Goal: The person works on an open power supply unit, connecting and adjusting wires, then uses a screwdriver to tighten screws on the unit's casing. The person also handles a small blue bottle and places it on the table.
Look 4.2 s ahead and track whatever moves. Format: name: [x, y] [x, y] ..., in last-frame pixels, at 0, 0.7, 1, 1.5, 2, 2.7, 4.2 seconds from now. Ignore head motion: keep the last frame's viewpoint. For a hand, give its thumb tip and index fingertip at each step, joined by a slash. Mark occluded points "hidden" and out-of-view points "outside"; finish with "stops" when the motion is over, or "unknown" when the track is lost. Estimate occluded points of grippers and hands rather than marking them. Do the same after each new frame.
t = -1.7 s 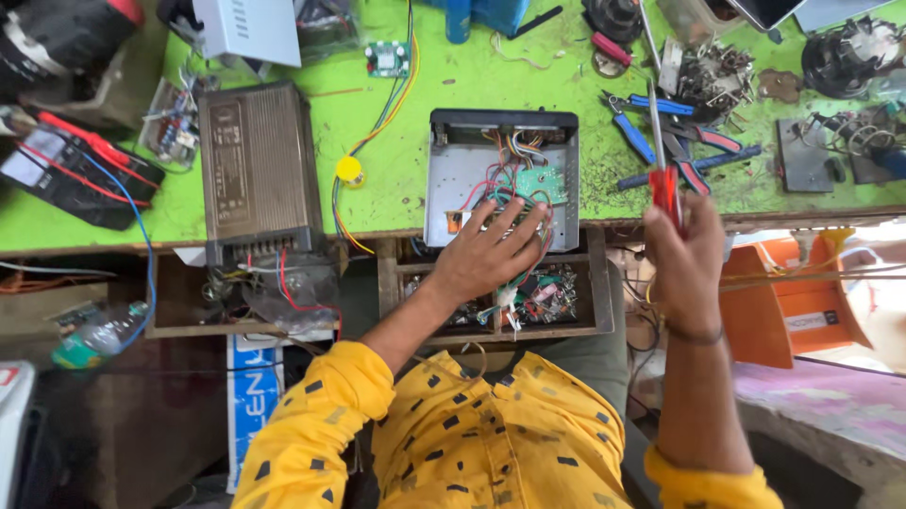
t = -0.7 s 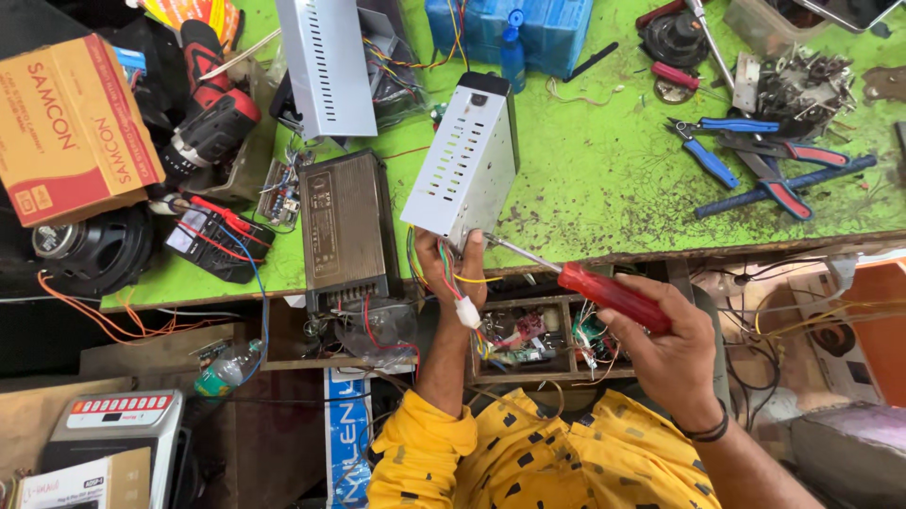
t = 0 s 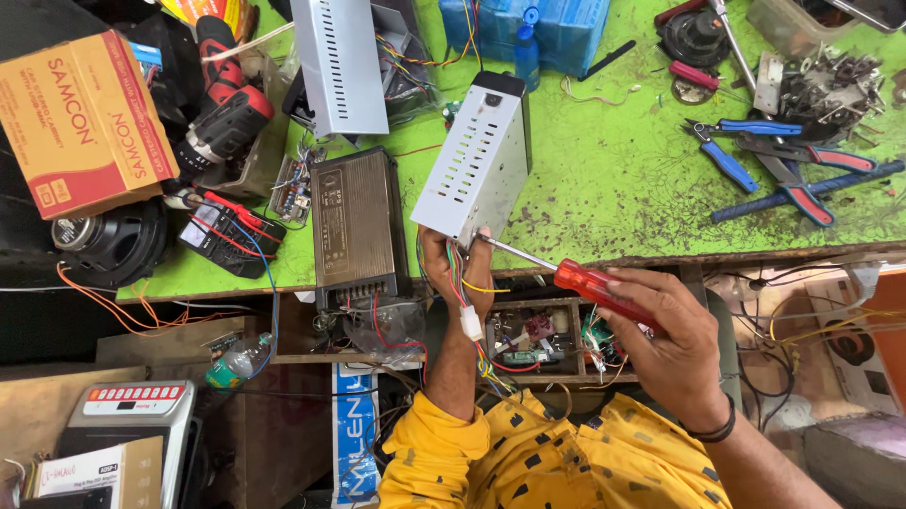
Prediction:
red-handled screwdriver: [572, 276] [576, 271] [569, 269] [573, 306] [559, 298] [554, 294] [553, 288]
left hand: [482, 233]/[464, 226] [484, 232]/[467, 229] [479, 227]/[460, 225] [493, 249]/[434, 223] [484, 251]/[439, 231] [482, 252]/[449, 223] [484, 247]/[462, 230]
right hand: [604, 313]/[615, 287] [608, 310]/[612, 272] [597, 307]/[604, 270] [591, 345]/[596, 306] [579, 330]/[573, 291] [575, 326]/[568, 290] [563, 317]/[592, 284]

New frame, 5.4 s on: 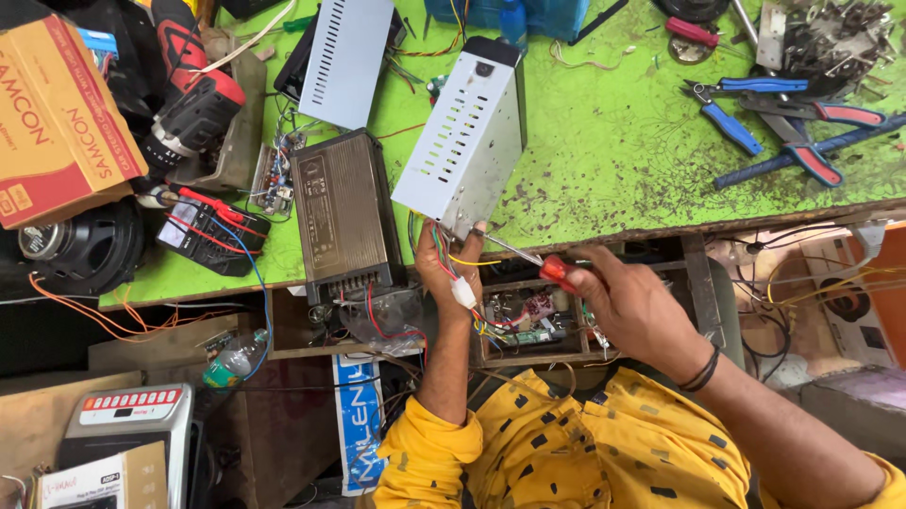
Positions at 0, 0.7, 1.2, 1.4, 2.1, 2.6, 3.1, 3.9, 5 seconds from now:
open grey metal power supply unit: [462, 137] [463, 135] [464, 136] [461, 135] [470, 135] [467, 135] [469, 134] [466, 138] [563, 174]
red-handled screwdriver: [552, 269] [554, 270] [554, 269] [551, 274] [556, 261] [554, 269] [556, 263] [547, 278] outside
left hand: [483, 229]/[456, 208] [482, 230]/[457, 209] [482, 230]/[455, 206] [483, 229]/[455, 206] [484, 227]/[461, 217] [483, 225]/[460, 212] [485, 226]/[464, 218] [481, 226]/[457, 214] [545, 257]/[537, 232]
right hand: [570, 279]/[578, 255] [569, 286]/[575, 263] [561, 298]/[593, 265] [562, 283]/[565, 280] [570, 287]/[586, 259] [565, 284]/[580, 268] [563, 290]/[580, 258] [558, 257]/[552, 295] outside

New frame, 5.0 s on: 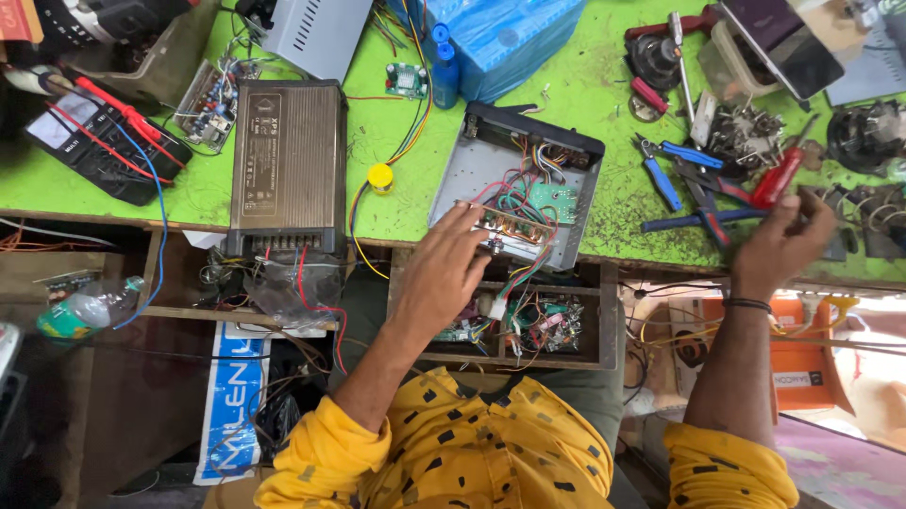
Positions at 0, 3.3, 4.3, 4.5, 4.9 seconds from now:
open grey metal power supply unit: [517, 187] [507, 188] [517, 195] [507, 305] [447, 353]
right hand: [795, 191]/[806, 181] [584, 245]/[582, 236] [631, 320]/[641, 294] [613, 319]/[594, 271] [533, 367]/[531, 336]

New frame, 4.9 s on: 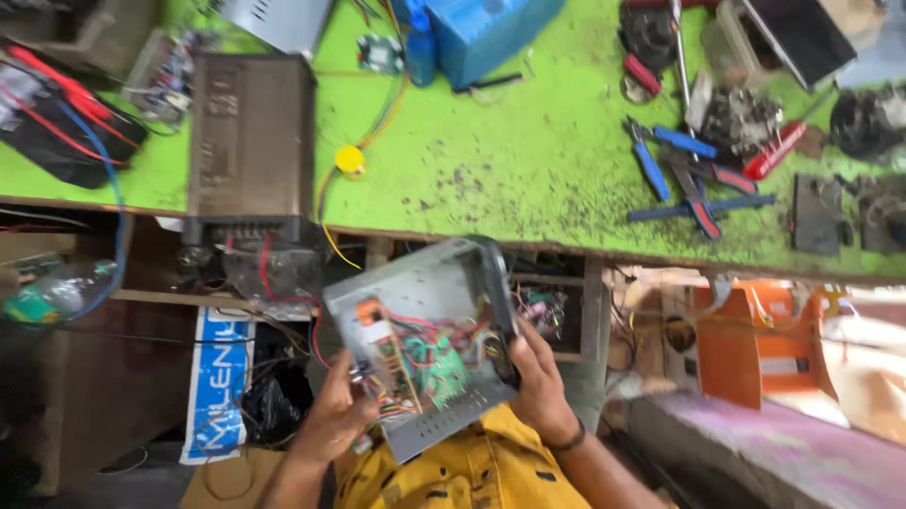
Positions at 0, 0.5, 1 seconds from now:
open grey metal power supply unit: [422, 344] [352, 278] [357, 286]
left hand: [372, 383]/[363, 320] [354, 353]/[324, 307] [369, 354]/[334, 301]
right hand: [510, 359]/[510, 326] [457, 98]/[486, 65] [402, 11]/[443, 4]

